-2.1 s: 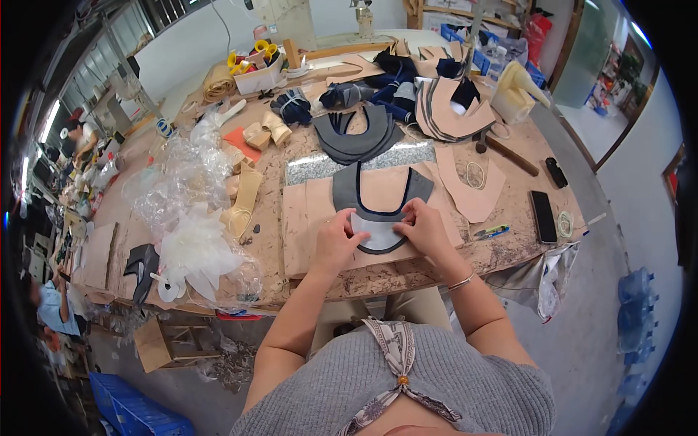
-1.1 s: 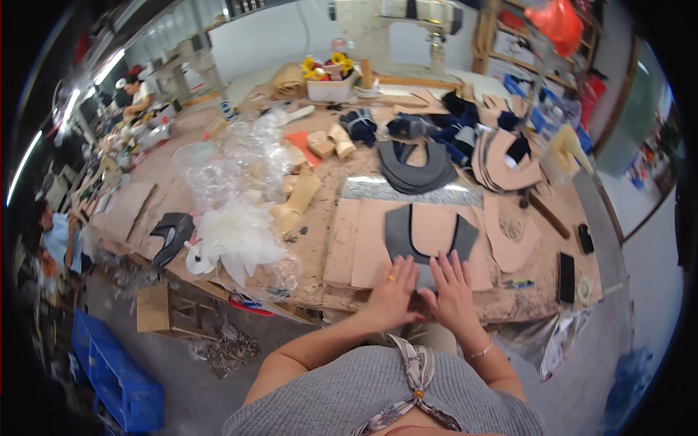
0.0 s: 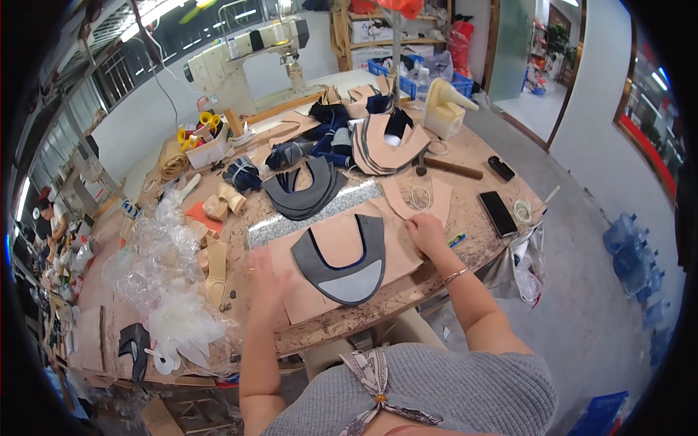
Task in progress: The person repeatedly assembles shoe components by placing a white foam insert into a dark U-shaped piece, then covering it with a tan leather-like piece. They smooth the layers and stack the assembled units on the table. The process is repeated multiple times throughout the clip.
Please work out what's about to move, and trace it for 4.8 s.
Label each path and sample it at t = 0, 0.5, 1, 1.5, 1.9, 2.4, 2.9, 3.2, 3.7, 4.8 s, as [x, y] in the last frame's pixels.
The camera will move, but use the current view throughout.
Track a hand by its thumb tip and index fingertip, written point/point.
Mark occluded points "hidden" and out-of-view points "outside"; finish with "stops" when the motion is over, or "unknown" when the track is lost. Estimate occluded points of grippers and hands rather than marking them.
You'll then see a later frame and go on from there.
tan U-shaped leather piece: [421, 218] [332, 225] [348, 246] [331, 225] [338, 236] [341, 240] [344, 255] [339, 249] [353, 256] [306, 247]
blue and yellow thread snips: [457, 239] [457, 239] [457, 239] [464, 227] [329, 244] [336, 242] [339, 237] [339, 245] [381, 201] [383, 270]
clear backing film: hidden hidden hidden hidden hidden hidden hidden hidden [374, 219] [345, 261]
left hand: [287, 275]/[265, 249] [364, 248]/[359, 232] [329, 254]/[326, 241] [315, 249]/[321, 227] [328, 264]/[325, 239] [335, 262]/[334, 242] [339, 268]/[333, 244] [338, 267]/[332, 244] [339, 274]/[332, 249] [288, 232]/[301, 229]
right hand: [410, 221]/[412, 216] [375, 235]/[367, 230] [387, 233]/[381, 216] [462, 227]/[460, 222] [340, 253]/[333, 229] [345, 250]/[338, 229] [347, 249]/[341, 231] [351, 253]/[344, 236] [367, 212]/[374, 196] [368, 270]/[367, 271]

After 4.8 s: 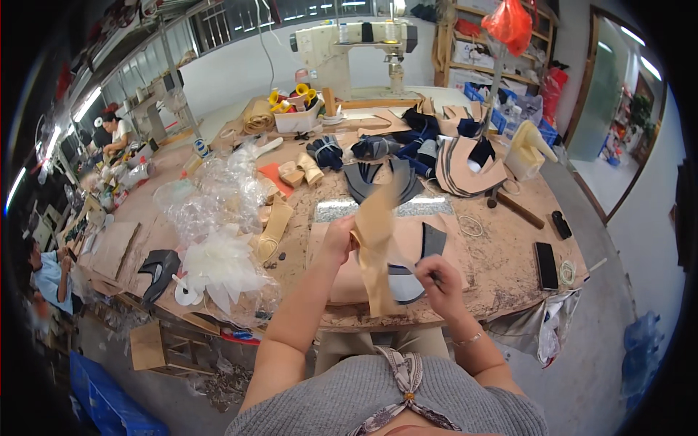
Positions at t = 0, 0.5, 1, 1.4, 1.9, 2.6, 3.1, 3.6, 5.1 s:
tan U-shaped leather piece: [375, 234] [340, 188] [365, 155] [431, 253] [405, 272] [405, 273] [406, 272] [396, 264] [399, 260]
blue and yellow thread snips: [435, 279] [572, 324] [511, 238] [507, 231] stops
clear backing film: [404, 259] [528, 337] [516, 323] [501, 305] [501, 305] hidden hidden hidden hidden
left hand: [359, 216]/[371, 218] [326, 156]/[325, 161] [367, 156]/[366, 152] [415, 323]/[420, 311] [384, 266]/[379, 252] [384, 279]/[373, 267] [382, 277]/[372, 258] [360, 233]/[356, 206] [425, 276]/[413, 241]
right hand: [421, 275]/[421, 275] [551, 315]/[553, 314] [469, 225]/[469, 218] [432, 257]/[420, 251] [421, 269]/[424, 260] [420, 279]/[428, 264] [421, 278]/[429, 258] [387, 290]/[386, 288] [437, 247]/[440, 247]

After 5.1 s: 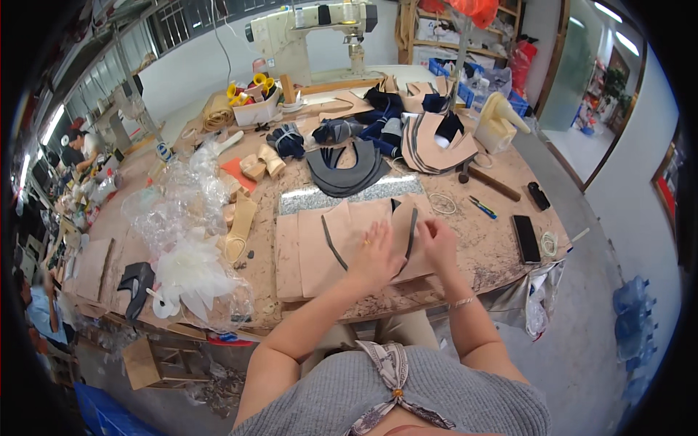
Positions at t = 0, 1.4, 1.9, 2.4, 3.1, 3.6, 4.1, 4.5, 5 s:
dark grey U-shaped shoe upper: [338, 256] [338, 256] [338, 256] [338, 256] [376, 248] [433, 135] hidden hidden hidden
tan U-shaped leather piece: [369, 249] [367, 252] [372, 253] [372, 253] [386, 250] [439, 131] [446, 140] stops
dark grey U-shaped shoe upper: hidden hidden hidden [350, 180] [350, 180] [350, 180] [341, 174] [375, 236] [384, 231]
left hand: [402, 260]/[385, 225] [418, 293]/[402, 244] [413, 298]/[401, 248] [417, 308]/[407, 266] [356, 247]/[354, 237] [352, 226]/[355, 224] [356, 225]/[360, 222] [328, 212]/[329, 206] [187, 287]/[182, 282]
right hand: [411, 229]/[414, 229] [413, 223]/[418, 209] [388, 212]/[394, 194] [314, 245]/[320, 212] [392, 241]/[379, 228] [402, 154]/[402, 136] [358, 147]/[359, 144] [388, 249]/[384, 232] [379, 267]/[375, 253]

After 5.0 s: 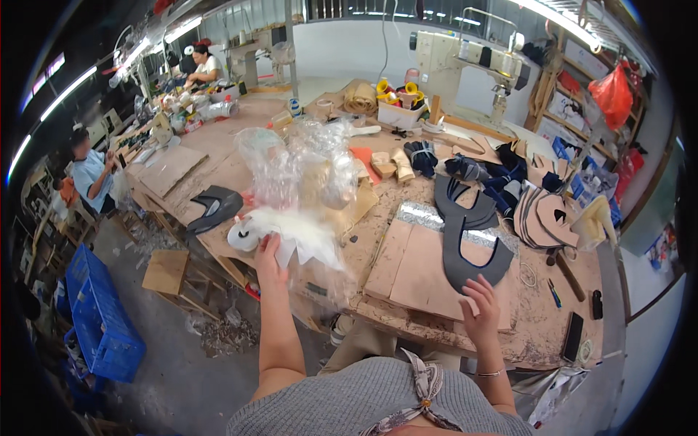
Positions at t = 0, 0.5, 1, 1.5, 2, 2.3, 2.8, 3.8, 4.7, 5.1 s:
clear plastic sheet of white foam inserts: [297, 234] [399, 247] [410, 263] [422, 267] [439, 269] [437, 269] [426, 263] [338, 224] stops
white crescent foam insert: hidden hidden hidden hidden hidden [476, 242] [474, 243] [454, 257] [469, 275] [470, 275]
left hand: [276, 236]/[269, 228] [368, 277]/[372, 244] [387, 265]/[384, 246] [427, 256]/[431, 249] [459, 274]/[459, 263] [450, 259]/[451, 256] [434, 244]/[434, 243] [425, 250]/[431, 246] [448, 262]/[444, 260] [446, 262]/[445, 260]
right hand: [462, 303]/[466, 289] [378, 310]/[391, 275] [421, 254]/[438, 231] [439, 262]/[447, 239] [461, 262]/[468, 249] [467, 256]/[470, 242] [468, 255]/[473, 233] [453, 276]/[456, 268] [471, 281]/[487, 270] [470, 281]/[485, 270]

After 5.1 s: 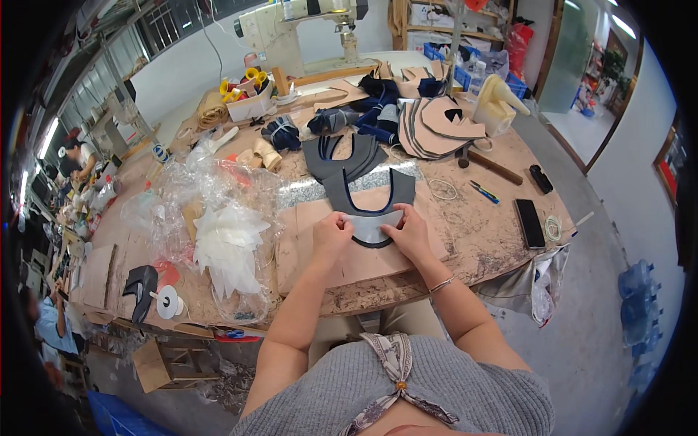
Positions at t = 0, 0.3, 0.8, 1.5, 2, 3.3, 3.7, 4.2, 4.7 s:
white crescent foam insert: [372, 227] [374, 228] [373, 227] [373, 253] stops
stack of tan U-shaped leather pieces: [193, 220] [193, 220] [193, 220] [193, 220] [193, 220] [284, 92] [435, 149] [470, 207] [469, 217]
left hand: [349, 223]/[347, 221] [350, 225]/[348, 217] [359, 232]/[351, 215] [383, 256]/[358, 218] [242, 206]/[243, 200] [271, 104]/[272, 94] [426, 195]/[421, 183] [399, 289]/[393, 245] [390, 289]/[389, 246]
right hand: [383, 228]/[394, 209] [384, 227]/[396, 207] [384, 230]/[394, 203] [379, 247]/[381, 222] [395, 262]/[395, 247] [345, 219]/[379, 153] [453, 162]/[450, 149] [465, 214]/[478, 197] [444, 216]/[453, 198]

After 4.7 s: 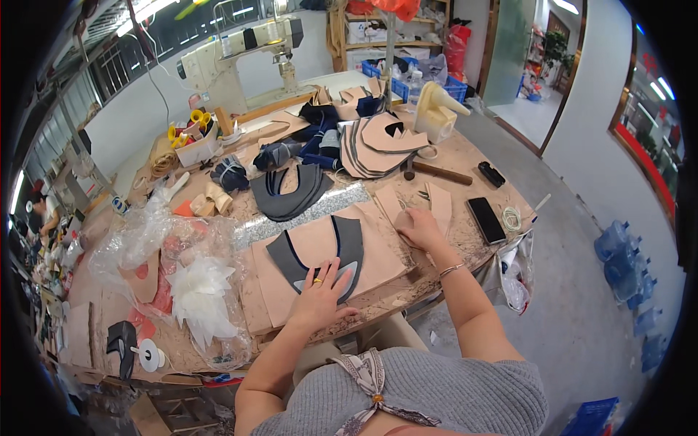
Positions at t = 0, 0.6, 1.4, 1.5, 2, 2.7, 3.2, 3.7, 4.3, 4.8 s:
tan U-shaped leather piece: [418, 223] [406, 211] [418, 223] [418, 223] [419, 224] [419, 224] [407, 181] [338, 265] [328, 277] [328, 279]
right hand: [398, 230]/[405, 211] [401, 223]/[408, 206] [401, 225]/[404, 222] [401, 223]/[403, 221] [412, 237]/[412, 234] [417, 235]/[419, 235] [416, 190]/[411, 182] [364, 252]/[354, 251] [346, 268]/[349, 248] [344, 271]/[350, 253]

